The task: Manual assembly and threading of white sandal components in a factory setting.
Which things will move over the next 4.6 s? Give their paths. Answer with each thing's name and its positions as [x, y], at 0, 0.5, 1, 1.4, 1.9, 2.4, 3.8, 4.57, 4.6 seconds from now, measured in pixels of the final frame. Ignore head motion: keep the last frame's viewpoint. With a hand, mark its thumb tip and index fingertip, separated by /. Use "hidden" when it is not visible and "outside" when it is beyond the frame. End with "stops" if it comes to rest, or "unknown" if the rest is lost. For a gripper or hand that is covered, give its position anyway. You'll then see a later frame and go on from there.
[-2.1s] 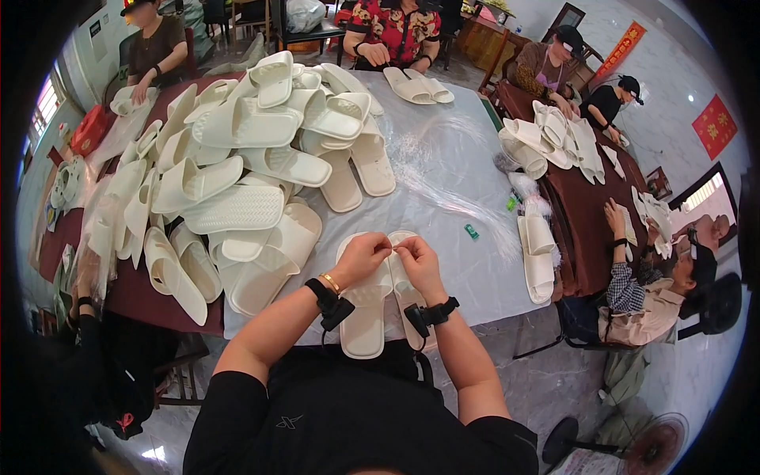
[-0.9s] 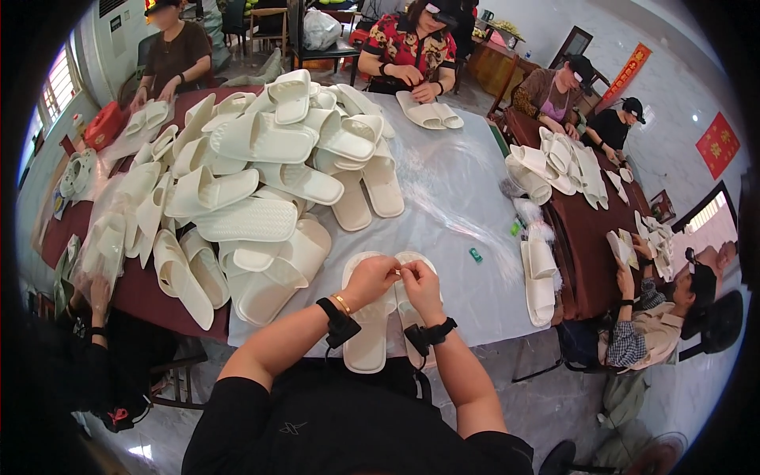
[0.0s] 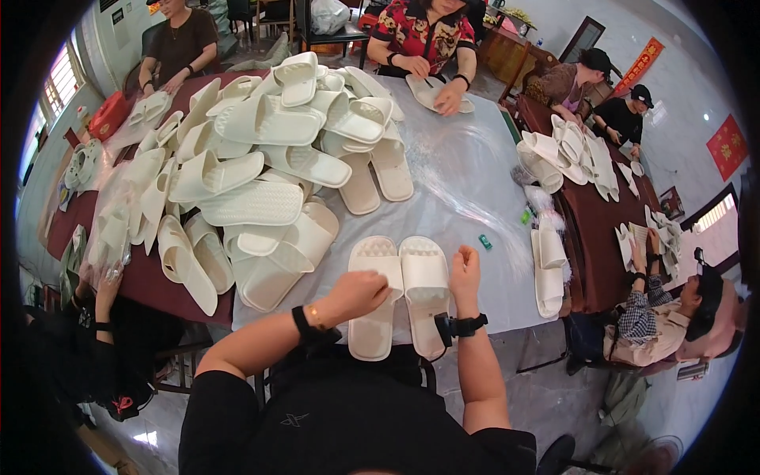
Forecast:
white slide sandal: [372, 297] [366, 267] [302, 223] [194, 152] [224, 168] stops
white slide sandal: [426, 294] [410, 303] [340, 272] [196, 137] hidden hidden hidden hidden hidden
white slide sandal: [550, 289] [550, 289] [550, 289] [550, 289] [550, 289] [543, 272] [397, 283] [375, 279] [378, 280]
white slide sandal: [549, 251] [549, 251] [549, 251] [549, 251] [549, 251] [544, 245] [428, 256] [476, 267] [466, 272]
left hand: [387, 289]/[384, 279] [404, 290]/[389, 290] [333, 242]/[329, 231] [179, 137]/[176, 143] [251, 210]/[254, 191] [316, 289]/[323, 280] [386, 342]/[383, 290] [357, 251]/[358, 230] [364, 245]/[363, 225]
right hand: [460, 254]/[462, 248] [452, 283]/[445, 287] [471, 277]/[464, 283] [460, 284]/[457, 289] [515, 286]/[514, 286] [541, 279]/[545, 267] [434, 268]/[418, 272] [481, 279]/[472, 288] [474, 279]/[465, 291]

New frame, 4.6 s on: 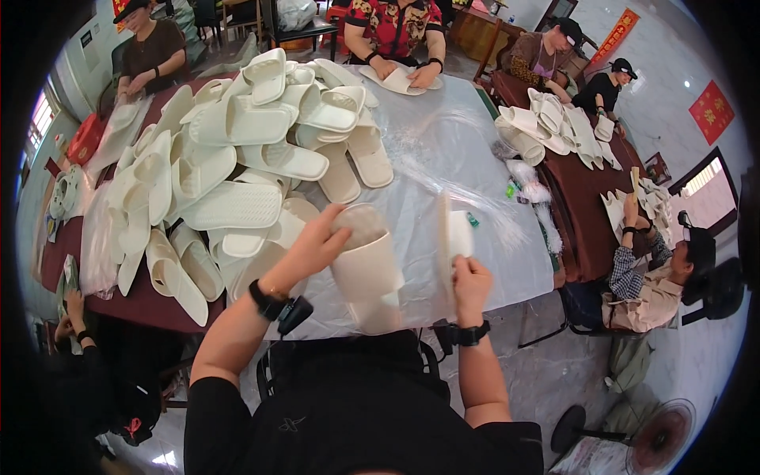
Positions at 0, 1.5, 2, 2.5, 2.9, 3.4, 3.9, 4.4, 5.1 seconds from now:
white slide sandal: [454, 249] [406, 268] stops
thin clear plastic tie: hidden hidden [442, 200] [444, 193] [472, 170] [421, 230] [416, 222] [366, 229] [377, 271]
bundle of clear plastic ties: [451, 190] [451, 190] [451, 190] [451, 190] [443, 160] [437, 200] [435, 201] [460, 187] [458, 194]
left hand: [348, 233]/[346, 213] [345, 293]/[342, 257] [347, 294]/[344, 260] [342, 295]/[339, 261] [346, 290]/[345, 260] [416, 231]/[420, 235] [411, 219]/[415, 228] [362, 221]/[350, 239] [346, 239]/[356, 254]
right hand: [463, 256]/[456, 269] [434, 211]/[439, 205] [439, 207]/[443, 208] [445, 197]/[446, 199] [488, 159]/[484, 160] [427, 234]/[424, 230] [429, 220]/[426, 205] [465, 201]/[464, 194] [390, 289]/[387, 295]

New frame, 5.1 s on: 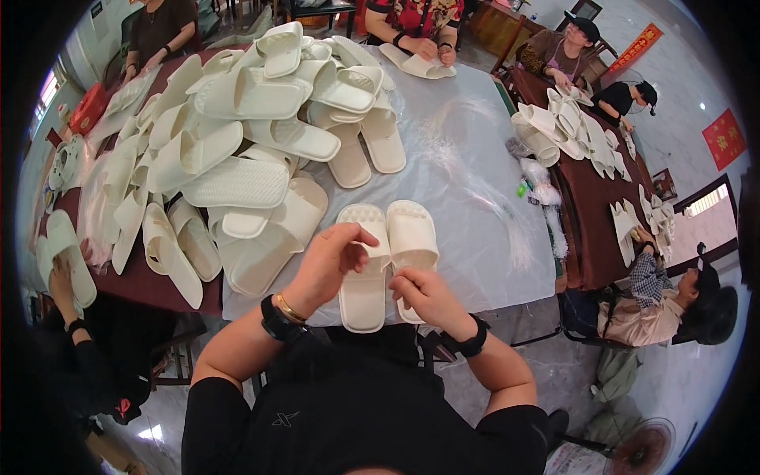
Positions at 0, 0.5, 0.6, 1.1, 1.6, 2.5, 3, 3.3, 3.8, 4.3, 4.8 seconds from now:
thin clear plastic tie: [385, 264] [371, 340] [372, 341] [365, 296] [387, 280] [370, 277] [359, 247] [360, 247] [360, 250] [358, 250] [390, 242]
left hand: [356, 227]/[365, 244] [347, 313]/[341, 328] [350, 317]/[343, 332] [347, 275]/[344, 292] [364, 318]/[370, 297] [352, 279]/[348, 275] [344, 213]/[339, 211] [345, 208]/[343, 209] [340, 208]/[340, 209] [337, 207]/[338, 206] [358, 205]/[361, 196]
right hand: [397, 283]/[393, 289] [402, 338]/[403, 336] [402, 337]/[403, 335] [387, 308]/[390, 307] [410, 269]/[408, 258] [386, 283]/[394, 285] [374, 272]/[383, 275] [370, 268]/[380, 271] [373, 267]/[381, 269] [376, 265]/[381, 265] [428, 209]/[435, 207]

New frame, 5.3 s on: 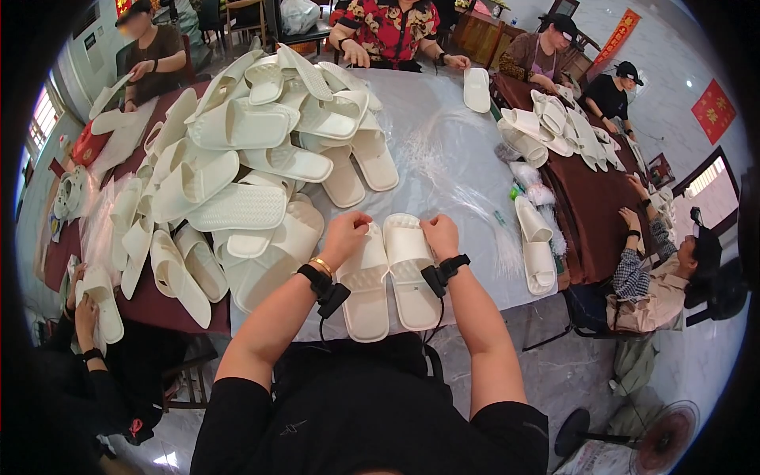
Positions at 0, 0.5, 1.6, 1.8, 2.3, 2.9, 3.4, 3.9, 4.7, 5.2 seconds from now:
white slide sandal: [411, 272] [411, 272] [413, 259] [404, 255] stops
thin clear plastic tie: [389, 255] [392, 259] [392, 243] [380, 237] [388, 222] [378, 226] stops
left hand: [364, 226]/[367, 221] [365, 228]/[366, 224] [388, 222]/[387, 222] [378, 219]/[376, 219] [378, 223]/[377, 221] [368, 227]/[370, 213] [367, 226]/[368, 215] [368, 227]/[373, 224] [371, 229]/[373, 227] [373, 233]/[374, 230]
right hand: [427, 222]/[431, 226] [433, 224]/[435, 228] [387, 279]/[390, 266] [379, 278]/[383, 263] [395, 227]/[397, 215] [388, 223]/[386, 224] [386, 226]/[386, 226] unknown

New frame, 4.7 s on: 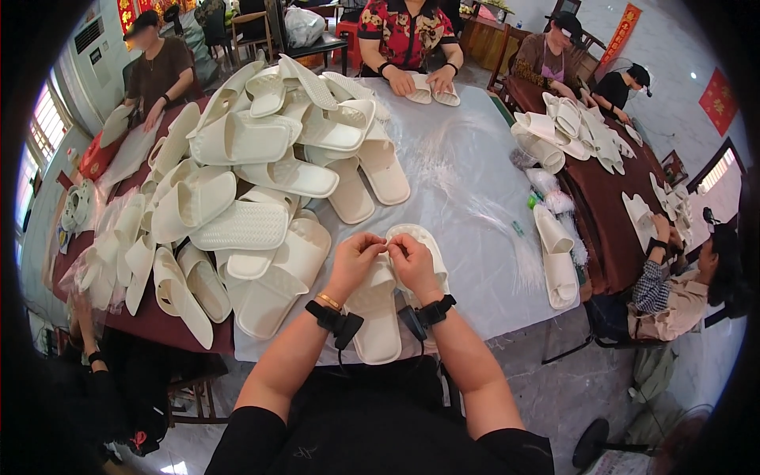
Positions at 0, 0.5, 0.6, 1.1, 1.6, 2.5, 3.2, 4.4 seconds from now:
white slide sandal: [373, 306] [373, 306] [373, 306] [373, 306] [375, 305] [355, 258] [182, 220] [189, 218]
white slide sandal: [419, 277] [419, 277] [419, 277] [419, 277] [418, 284] [395, 300] [186, 202] hidden
left hand: [379, 246]/[382, 243] [382, 250]/[383, 247] [382, 248]/[382, 246] [383, 249]/[382, 246] [377, 256]/[372, 249] [378, 280]/[365, 280] [195, 187]/[181, 172] [355, 329]/[357, 324]
right hand: [392, 245]/[393, 246] [391, 246]/[391, 246] [391, 245]/[389, 246] [391, 249]/[390, 246] [407, 240]/[408, 232] [462, 276]/[453, 278] [449, 284]/[444, 284] [557, 265]/[556, 253]

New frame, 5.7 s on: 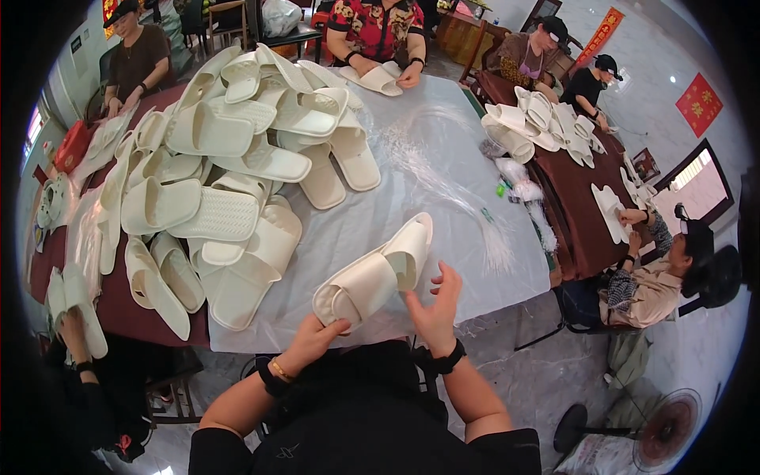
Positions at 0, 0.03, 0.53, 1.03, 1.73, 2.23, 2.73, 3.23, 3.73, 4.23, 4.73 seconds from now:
white slide sandal: [407, 252] [410, 253] [460, 270] [413, 280] [403, 283] stops
thin clear plastic tie: hidden hidden hidden hidden [488, 260] [494, 276] [450, 301] [439, 268] [426, 285] [432, 291] [445, 260]
left hand: [347, 321]/[351, 314] [346, 321]/[350, 313] [321, 298]/[322, 284] [355, 278]/[337, 241] [349, 304]/[338, 266] [357, 311]/[354, 276] [439, 310]/[451, 298] [422, 287]/[425, 280] [415, 295]/[418, 288] [425, 297]/[425, 292] [450, 263]/[443, 268]
right hand: [419, 287]/[434, 268] [420, 286]/[437, 266] [474, 267]/[487, 245] [432, 279]/[434, 253] [484, 270]/[488, 269] [490, 280]/[494, 282] [446, 307]/[449, 299] [453, 253]/[453, 253] [479, 246]/[483, 247] [477, 250]/[478, 253] [444, 253]/[444, 257]

